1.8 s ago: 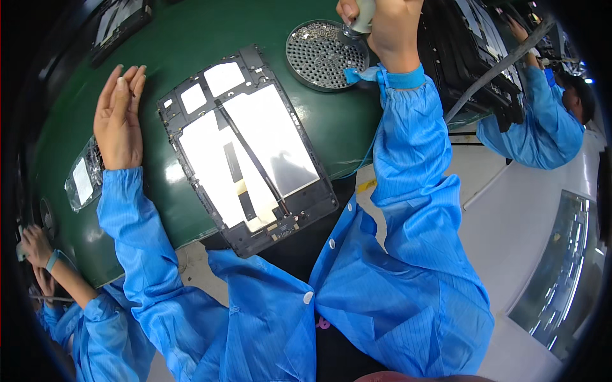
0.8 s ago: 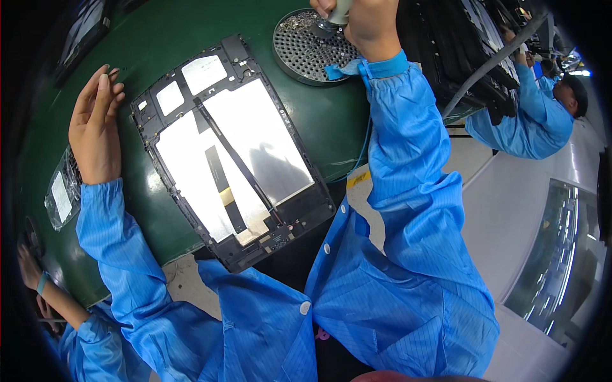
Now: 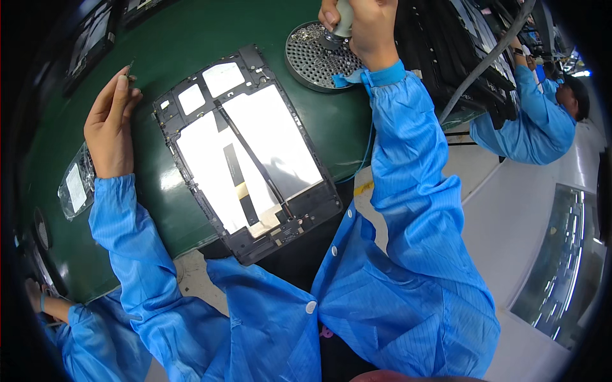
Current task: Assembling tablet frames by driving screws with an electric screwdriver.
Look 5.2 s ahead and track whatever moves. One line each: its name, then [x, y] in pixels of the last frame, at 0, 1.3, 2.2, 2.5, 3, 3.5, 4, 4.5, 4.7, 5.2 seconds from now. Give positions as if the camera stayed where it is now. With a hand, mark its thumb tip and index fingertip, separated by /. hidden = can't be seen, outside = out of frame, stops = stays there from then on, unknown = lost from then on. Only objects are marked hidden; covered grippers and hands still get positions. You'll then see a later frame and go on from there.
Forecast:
electric screwdriver: [343, 16] [139, 80] [141, 101] [144, 90] [122, 18] outside outside outside outside outside
black tablet frame: [248, 155] [248, 155] [248, 155] [248, 155] [248, 155] outside [124, 12] stops
black tablet frame: hidden hidden hidden hidden [94, 25] [94, 25] [90, 23] [102, 32] [105, 23] [234, 148]
small flex cable part: [131, 72] [173, 88] hidden hidden hidden hidden hidden hidden hidden hidden
left hand: [120, 82]/[126, 72] [164, 97]/[164, 89] [157, 98]/[160, 92] [163, 97]/[166, 89] [301, 251]/[245, 199] [209, 34]/[188, 10] [125, 2]/[96, 25] [83, 47]/[83, 61] [76, 38]/[80, 47] [212, 192]/[198, 179]
right hand: outside [90, 45]/[95, 55] [87, 61]/[96, 71] [90, 56]/[104, 70] [84, 76]/[100, 66] outside outside outside outside outside

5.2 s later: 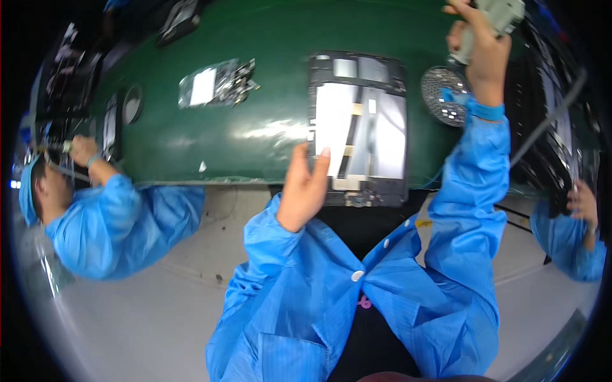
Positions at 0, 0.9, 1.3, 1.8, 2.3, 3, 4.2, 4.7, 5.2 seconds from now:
electric screwdriver: [492, 21] [450, 53] [451, 52] [495, 89] [485, 86] [464, 99] [487, 89] [339, 48] [320, 56]
black tablet frame: [358, 129] [361, 141] stops
small flex cable part: hidden hidden [244, 70] [256, 23] [302, 30] [285, 18] [297, 32] [326, 65] [326, 69]
left hand: [325, 151]/[315, 138] [238, 60]/[233, 59] [240, 73]/[234, 69] [257, 20]/[258, 14] [307, 37]/[305, 30] [285, 31]/[276, 19] [288, 38]/[287, 29] [312, 62]/[315, 59] [312, 68]/[314, 63]
right hand: [461, 3]/[455, 8] [442, 6]/[437, 18] [431, 12]/[428, 24] [494, 46]/[491, 47] [486, 49]/[476, 43] [466, 63]/[449, 66] [475, 61]/[456, 54] outside outside/[290, 7]

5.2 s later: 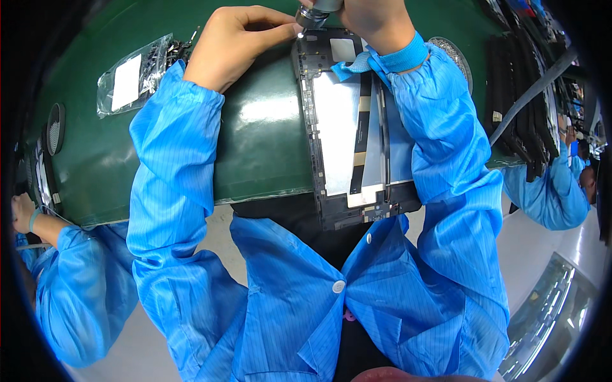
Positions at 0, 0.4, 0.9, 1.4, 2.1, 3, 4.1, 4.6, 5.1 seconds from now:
electric screwdriver: [320, 10] [311, 18] [309, 22] [308, 21] [307, 21] [298, 26] outside [519, 19] [506, 30]
black tablet frame: [358, 129] [358, 129] [358, 129] [358, 129] [358, 129] [358, 129] [359, 121] outside outside
left hand: [282, 33]/[283, 27] [288, 28]/[291, 22] [292, 29]/[292, 28] [292, 28]/[291, 28] [289, 28]/[291, 27] [288, 27]/[288, 30] [368, 213]/[360, 162] outside outside
right hand: outside outside outside outside outside outside outside [503, 17]/outside [497, 29]/[502, 9]

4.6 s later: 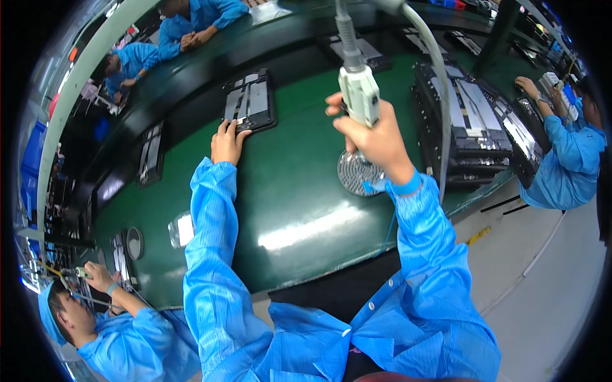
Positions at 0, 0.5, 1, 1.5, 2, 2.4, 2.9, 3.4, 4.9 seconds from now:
electric screwdriver: [359, 98] [360, 117] [382, 89] [386, 97] [381, 93] [382, 105] [368, 151] [399, 136] [364, 167]
black tablet frame: [250, 102] [219, 106] stops
black tablet frame: [358, 52] [344, 44] [332, 37] [294, 233] [312, 234] stops
small flex cable part: hidden hidden hidden hidden hidden hidden [182, 199] [234, 164] [246, 164]
left hand: [248, 132]/[234, 121] [343, 59]/[318, 71] [315, 38]/[300, 41] [284, 261]/[262, 242] [204, 209]/[202, 203] [206, 206]/[201, 203] [175, 196]/[174, 187] [239, 173]/[235, 165] [243, 171]/[240, 159]
right hand: [339, 120]/[333, 108] [350, 127]/[346, 105] [354, 109]/[350, 95] [359, 105]/[355, 98] [354, 108]/[351, 101] [357, 120]/[354, 113] [343, 124]/[343, 121] [398, 104]/[387, 95] [348, 137]/[343, 142]

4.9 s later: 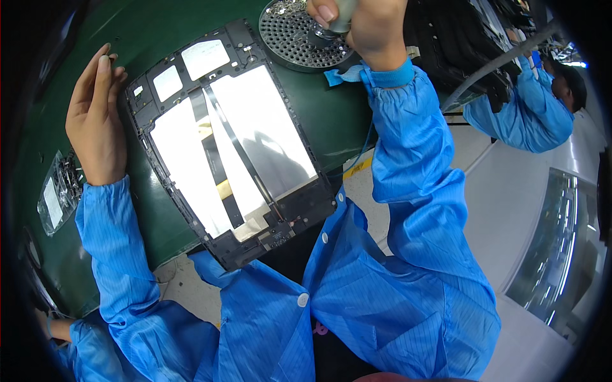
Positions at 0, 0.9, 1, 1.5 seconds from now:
electric screwdriver: [339, 13] [339, 8] [342, 8] outside
small flex cable part: [111, 53] [115, 49] [116, 49] [144, 73]
left hand: [103, 66]/[104, 50] [106, 67]/[107, 57] [106, 67]/[109, 57] [127, 90]/[134, 79]

